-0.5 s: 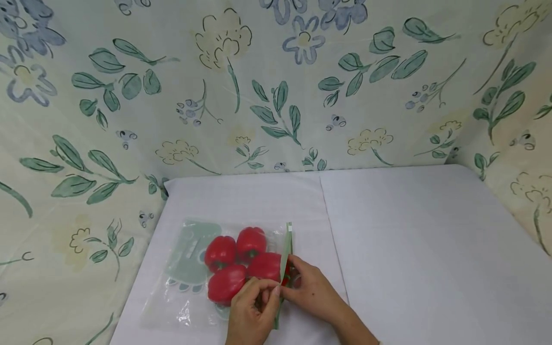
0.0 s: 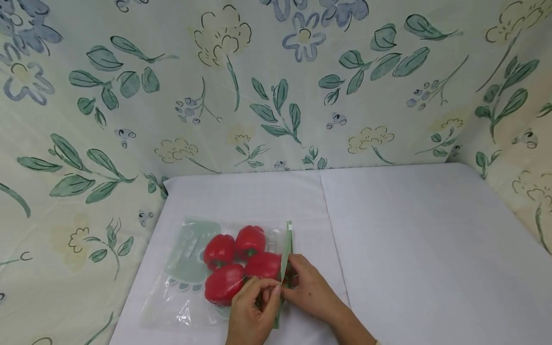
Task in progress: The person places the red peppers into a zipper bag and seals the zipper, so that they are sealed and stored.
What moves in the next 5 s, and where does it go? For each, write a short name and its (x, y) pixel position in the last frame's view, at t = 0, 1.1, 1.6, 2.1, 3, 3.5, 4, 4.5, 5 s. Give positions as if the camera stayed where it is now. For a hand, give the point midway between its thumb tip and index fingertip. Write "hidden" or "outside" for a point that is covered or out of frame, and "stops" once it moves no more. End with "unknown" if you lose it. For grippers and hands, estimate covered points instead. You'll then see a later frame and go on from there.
left hand: (284, 288) (287, 288) (287, 291) (287, 291) (271, 287) (231, 275) (221, 273) (260, 274) (278, 225)
right hand: (279, 277) (282, 275) (308, 271) (339, 262) (347, 261) (368, 257) (379, 252) (319, 250) (287, 229)

